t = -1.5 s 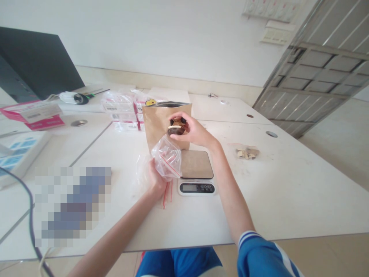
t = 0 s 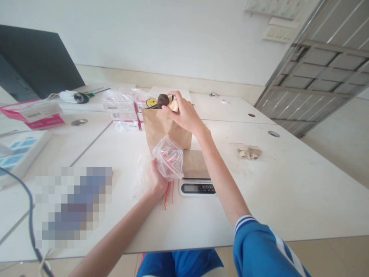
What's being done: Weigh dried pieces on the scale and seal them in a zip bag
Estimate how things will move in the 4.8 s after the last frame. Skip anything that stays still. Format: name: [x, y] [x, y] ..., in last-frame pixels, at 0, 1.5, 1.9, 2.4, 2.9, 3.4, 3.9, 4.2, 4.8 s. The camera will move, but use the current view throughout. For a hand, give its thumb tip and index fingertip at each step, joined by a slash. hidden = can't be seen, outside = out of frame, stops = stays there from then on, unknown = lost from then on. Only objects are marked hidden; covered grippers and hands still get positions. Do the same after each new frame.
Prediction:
clear zip bag with red seal: [168, 158] [176, 165] [186, 157] [179, 164] [145, 168] [148, 178] [138, 182] stops
clear zip bag with red seal: [246, 152] [246, 152] [246, 152] [246, 152] [246, 152] [246, 152] [244, 151] [245, 157] [205, 195]
handful of pale dried pieces: [248, 154] [248, 154] [248, 154] [248, 154] [248, 154] [248, 154] [243, 152] [247, 159] [217, 204]
left hand: [159, 156]/[168, 153] [157, 157]/[170, 152] [165, 160]/[174, 160] [162, 152]/[166, 152] [129, 148]/[131, 161] [139, 157]/[140, 161] [166, 181]/[166, 167] [163, 184]/[162, 175] [189, 193]/[188, 198]
right hand: [164, 107]/[166, 97] [176, 150]/[182, 151] [189, 137]/[190, 142] [182, 142]/[180, 142] [159, 151]/[161, 151] [172, 192]/[173, 183] [240, 152]/[240, 146] [243, 160]/[239, 156] [211, 167]/[205, 172]

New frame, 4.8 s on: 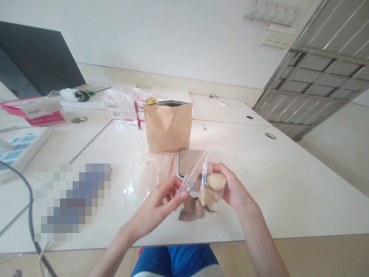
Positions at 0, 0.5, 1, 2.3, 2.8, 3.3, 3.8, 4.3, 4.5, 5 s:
clear zip bag with red seal: [200, 189] [175, 184] [174, 183] [160, 159] [159, 160] stops
handful of pale dried pieces: [209, 192] hidden hidden [160, 161] [157, 159] [156, 159] [156, 159] [156, 151] [167, 128] [174, 96]
left hand: [186, 188]/[185, 194] [167, 175]/[171, 190] [172, 175]/[169, 189] [149, 150]/[159, 152] [166, 161]/[159, 161] [156, 155]/[160, 165] [157, 155]/[159, 165] [157, 156]/[157, 158] [164, 161]/[157, 158] [163, 160]/[156, 157]
right hand: [208, 165]/[202, 170] [171, 182]/[179, 190] [176, 179]/[183, 187] [162, 171]/[150, 156] [159, 168]/[157, 165] [151, 171]/[152, 160] [152, 172]/[157, 164] [152, 163]/[146, 153] [160, 136]/[158, 122] [170, 98]/[170, 83]

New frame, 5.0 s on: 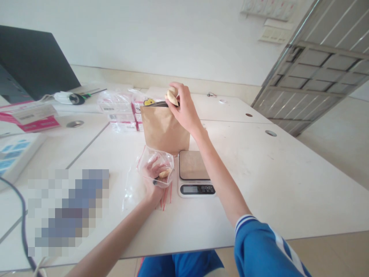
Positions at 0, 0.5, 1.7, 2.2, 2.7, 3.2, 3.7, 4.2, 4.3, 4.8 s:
clear zip bag with red seal: [156, 166] [156, 166] [156, 166] [158, 165] [159, 165] [172, 162] [186, 164] [172, 146] [168, 147] [154, 170]
handful of pale dried pieces: [172, 96] [171, 106] hidden hidden hidden hidden hidden hidden hidden hidden
small bunch of dark and tan dried pieces: [162, 175] [162, 176] [159, 171] [166, 94] [160, 102] stops
left hand: [163, 163]/[155, 160] [160, 162]/[156, 159] [160, 162]/[157, 165] [155, 158]/[157, 160] [155, 159]/[159, 159] [158, 163]/[164, 160] [171, 156]/[172, 161] [136, 150]/[158, 154] [152, 154]/[161, 151] [152, 157]/[142, 164]
right hand: [168, 98]/[167, 83] [164, 109]/[166, 107] [165, 172]/[161, 177] [164, 98]/[156, 90] [166, 107]/[163, 102] [176, 150]/[180, 158] [179, 148]/[163, 149] [179, 133]/[173, 133] [171, 132]/[167, 130] [167, 138]/[160, 142]

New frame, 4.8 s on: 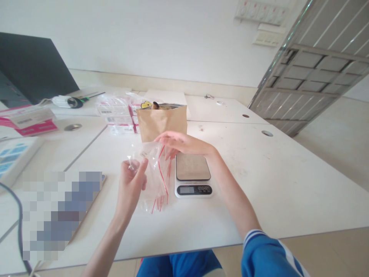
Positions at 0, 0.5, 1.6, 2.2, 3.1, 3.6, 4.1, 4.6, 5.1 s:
brown kraft paper pouch: [161, 125] [161, 125] [161, 125] [166, 131] [162, 133] [170, 133] [167, 131] [164, 135] [161, 138]
clear zip bag with red seal: [149, 171] [147, 182] stops
bunch of brown dried pieces: hidden hidden hidden hidden [162, 108] [196, 127] [191, 158] stops
left hand: [148, 158]/[138, 166] [150, 171]/[153, 158] [147, 152]/[150, 151] [153, 102]/[158, 105] [156, 99]/[155, 98] [181, 103]/[178, 106] [157, 105]/[155, 100] [157, 116]/[154, 108] [155, 120]/[154, 119]
right hand: [162, 139]/[155, 144] [208, 158]/[202, 158] [226, 161]/[223, 160] [207, 146]/[200, 143] [167, 113]/[159, 96] [187, 129]/[188, 121] [188, 160]/[185, 157] [176, 118]/[167, 122] [164, 119]/[164, 126]

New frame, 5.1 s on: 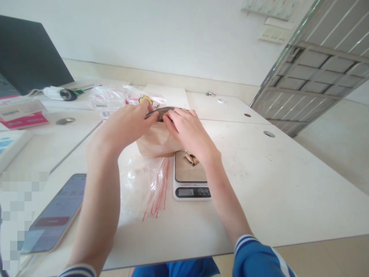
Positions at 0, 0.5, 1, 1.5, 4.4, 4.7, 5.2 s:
brown kraft paper pouch: [160, 136] [158, 139] [158, 140] [159, 139] [175, 152] stops
left hand: [153, 116]/[152, 115] [146, 120]/[150, 124] [151, 118]/[151, 124] [148, 120]/[152, 123] [156, 152]/[158, 162] [156, 153]/[161, 162] [160, 152]/[168, 165]
right hand: [163, 116]/[163, 123] [160, 121]/[164, 125] [156, 123]/[164, 133] [158, 116]/[164, 123] [175, 158]/[169, 158] [168, 167]/[163, 162] [186, 165]/[169, 155]

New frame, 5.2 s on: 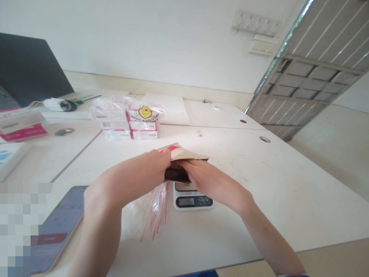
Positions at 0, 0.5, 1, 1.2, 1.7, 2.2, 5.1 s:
brown kraft paper pouch: [176, 162] [176, 162] [176, 162] [176, 162] [175, 162] [167, 158] [154, 137]
pale dried piece: hidden hidden hidden hidden [177, 166] [186, 177] [186, 177]
left hand: [161, 163]/[169, 176] [157, 164]/[161, 173] [159, 165]/[164, 171] [160, 165]/[162, 173] [157, 162]/[163, 167] [150, 149]/[154, 155] unknown
right hand: [186, 174]/[169, 165] [185, 171]/[171, 166] [184, 171]/[173, 164] [185, 173]/[176, 164] [188, 170]/[180, 174] [199, 155]/[179, 148] [216, 197]/[210, 195]

